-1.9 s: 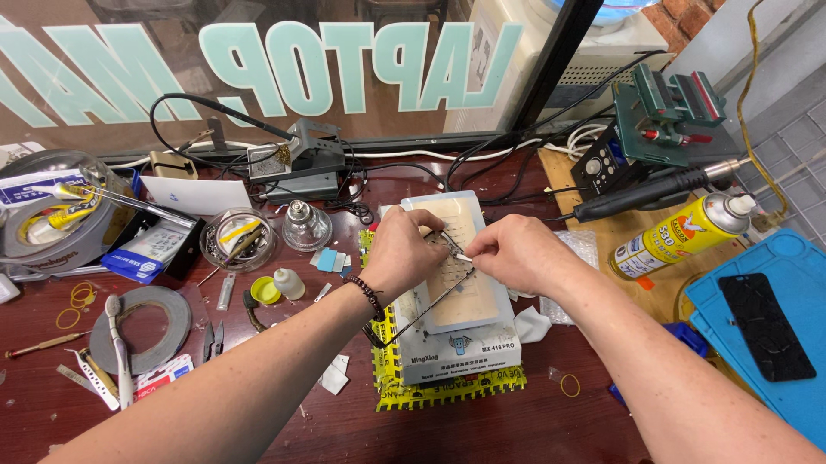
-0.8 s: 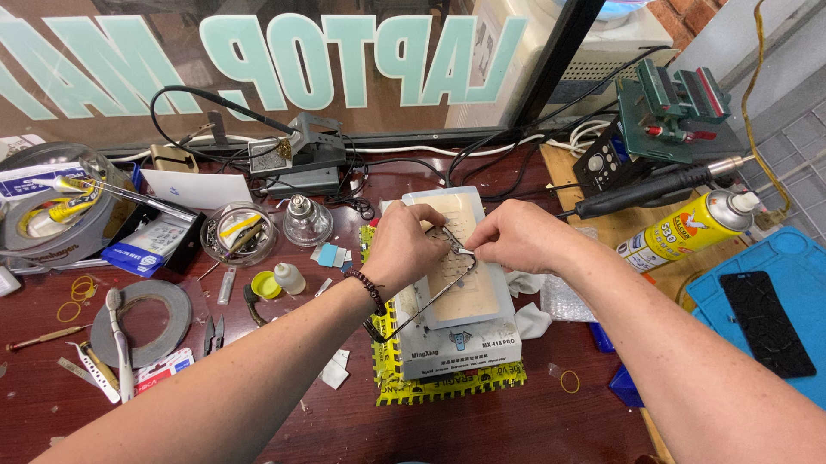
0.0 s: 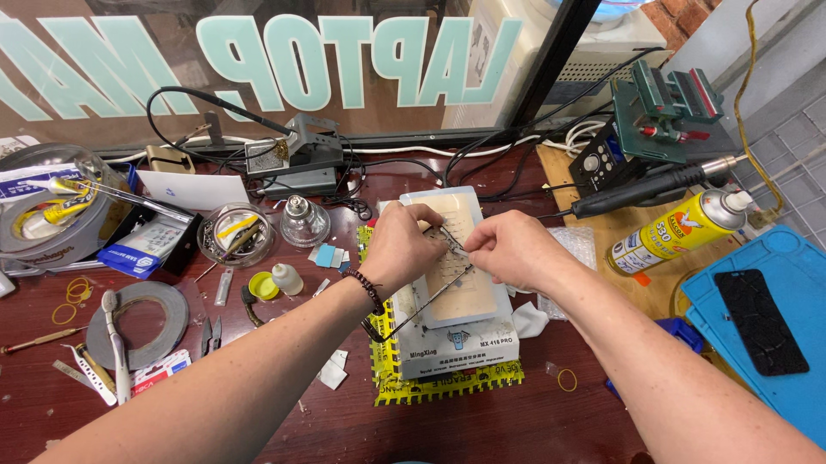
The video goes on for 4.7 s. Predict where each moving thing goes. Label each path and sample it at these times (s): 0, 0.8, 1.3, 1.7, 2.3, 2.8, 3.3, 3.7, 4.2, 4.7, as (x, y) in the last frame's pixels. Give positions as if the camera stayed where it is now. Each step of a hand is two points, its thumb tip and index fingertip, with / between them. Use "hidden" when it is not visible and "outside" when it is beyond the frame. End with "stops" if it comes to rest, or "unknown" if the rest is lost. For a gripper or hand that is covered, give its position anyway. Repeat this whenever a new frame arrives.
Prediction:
left hand: (440, 247)/(437, 224) (440, 247)/(437, 224) (438, 228)/(429, 212) (428, 235)/(410, 219) (424, 231)/(415, 216) (433, 235)/(415, 214) stops
right hand: (472, 258)/(469, 253) (467, 261)/(471, 258) (501, 227)/(493, 214) (493, 232)/(477, 216) (477, 248)/(464, 240) (471, 247)/(463, 239) (470, 246)/(459, 239) stops

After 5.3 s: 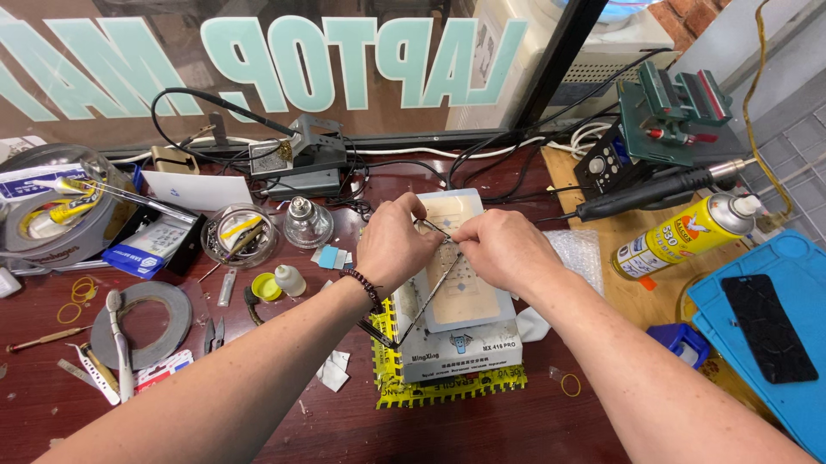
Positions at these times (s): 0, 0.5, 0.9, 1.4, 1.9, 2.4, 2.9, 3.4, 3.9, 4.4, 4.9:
black phone screen frame: (409, 280) (413, 282) (433, 280) (469, 288) stops
metal craft knife: hidden hidden (482, 235) (507, 292) (504, 294) (502, 291) (502, 291) (503, 299) (497, 296) (502, 271) hidden
left hand: (437, 238)/(417, 217) (416, 229)/(416, 223) (413, 237)/(403, 229) (424, 242)/(408, 246) (433, 242)/(431, 234) stops
right hand: (465, 244)/(455, 236) (505, 217)/(502, 228) (485, 233)/(495, 181) (454, 246)/(453, 240) (450, 252)/(448, 247) (449, 248)/(448, 246) (447, 245)/(447, 243) (450, 255)/(448, 249) (449, 249)/(445, 247) (489, 245)/(482, 231) (471, 247)/(465, 234)

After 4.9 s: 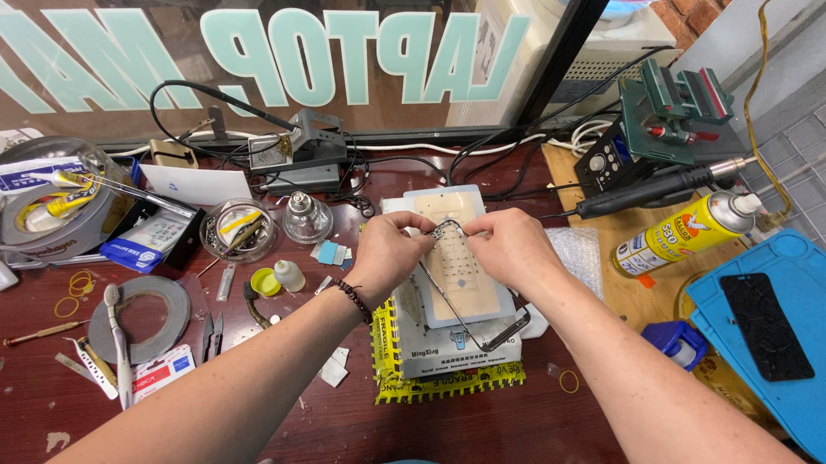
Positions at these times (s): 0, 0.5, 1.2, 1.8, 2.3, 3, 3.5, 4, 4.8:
metal craft knife: hidden hidden hidden hidden hidden hidden hidden (481, 223) (555, 286)
left hand: (432, 242)/(431, 233) (434, 241)/(432, 233) (435, 241)/(433, 233) (434, 241)/(434, 234) (436, 239)/(433, 232) (434, 240)/(434, 234) (435, 240)/(435, 233) (433, 240)/(431, 227) (347, 239)/(344, 235)
right hand: (471, 243)/(465, 230) (470, 235)/(462, 225) (470, 231)/(461, 221) (471, 228)/(460, 222) (476, 224)/(460, 219) (475, 217)/(455, 214) (470, 216)/(455, 212) (485, 229)/(483, 228) (520, 241)/(515, 235)

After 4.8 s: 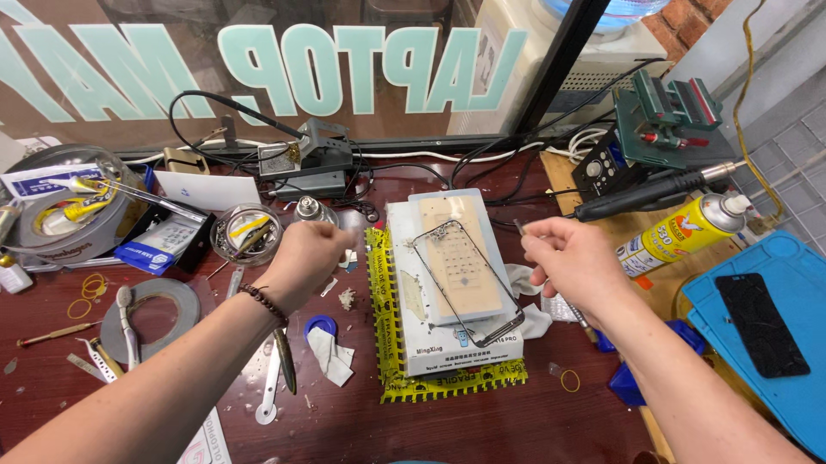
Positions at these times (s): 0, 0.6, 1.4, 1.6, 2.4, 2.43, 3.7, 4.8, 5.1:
metal craft knife: (555, 282) hidden hidden hidden hidden hidden hidden (524, 225) (538, 249)
left hand: (355, 240)/(352, 236) (445, 227)/(446, 219) (444, 227)/(446, 221) (444, 227)/(446, 221) (443, 226)/(446, 221) (443, 226)/(446, 221) (444, 227)/(447, 221) (438, 227)/(444, 220) (437, 223)/(436, 217)
right hand: (521, 239)/(516, 235) (476, 241)/(472, 231) (480, 238)/(469, 231) (477, 239)/(470, 232) (478, 240)/(471, 233) (478, 240)/(470, 232) (474, 238)/(469, 236) (530, 234)/(521, 239) (535, 245)/(526, 227)

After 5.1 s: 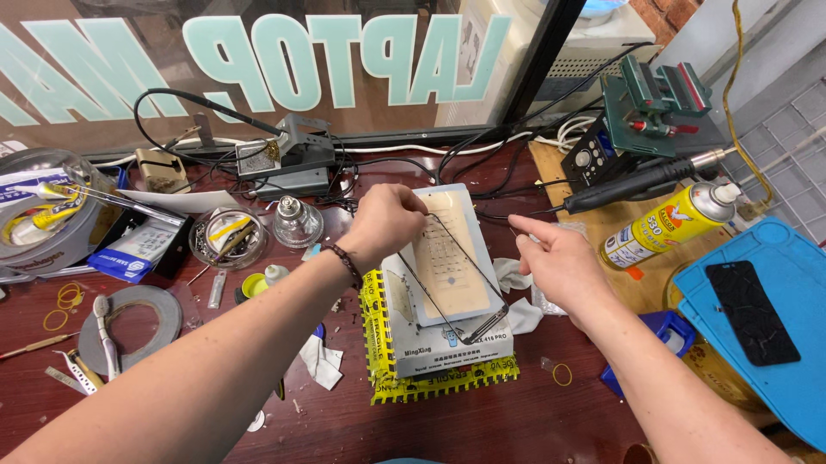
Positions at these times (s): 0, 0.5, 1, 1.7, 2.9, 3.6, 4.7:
black phone screen frame: (448, 277) (434, 246) (436, 238) (419, 234) stops
metal craft knife: (524, 246) (553, 299) (544, 304) hidden hidden hidden hidden
left hand: (421, 221)/(420, 215) (382, 197)/(384, 190) (382, 190)/(374, 186) (457, 275)/(437, 221) stops
right hand: (521, 242)/(512, 223) (523, 241)/(510, 257) (504, 245)/(499, 252) (487, 260)/(479, 251) (484, 257)/(471, 247) (487, 260)/(474, 252) (481, 253)/(474, 244)

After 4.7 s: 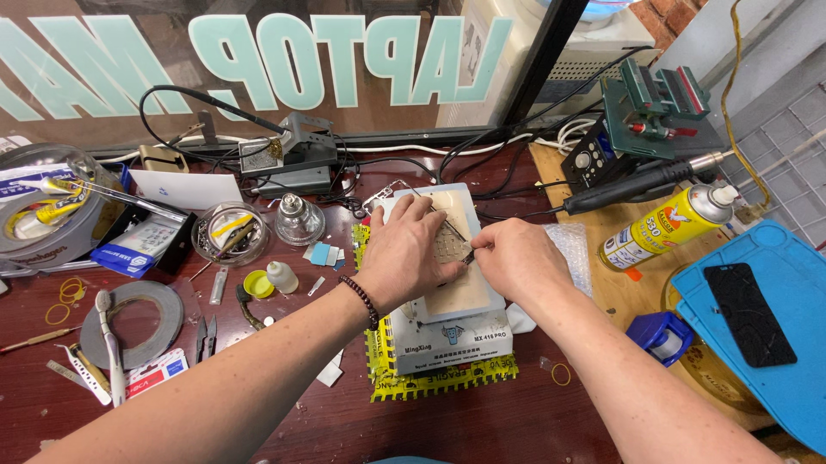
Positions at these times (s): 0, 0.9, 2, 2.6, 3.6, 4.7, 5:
metal craft knife: hidden hidden hidden hidden hidden (548, 333) (527, 350)
left hand: (460, 276)/(439, 218) (460, 275)/(439, 218) (459, 274)/(439, 220) (459, 274)/(439, 221) (456, 274)/(438, 217) (403, 192)/(390, 170) (380, 199)/(383, 205)
right hand: (482, 251)/(475, 242) (482, 245)/(472, 239) (479, 252)/(473, 247) (476, 249)/(470, 242) (483, 258)/(479, 253) (529, 293)/(528, 286) (517, 315)/(522, 310)

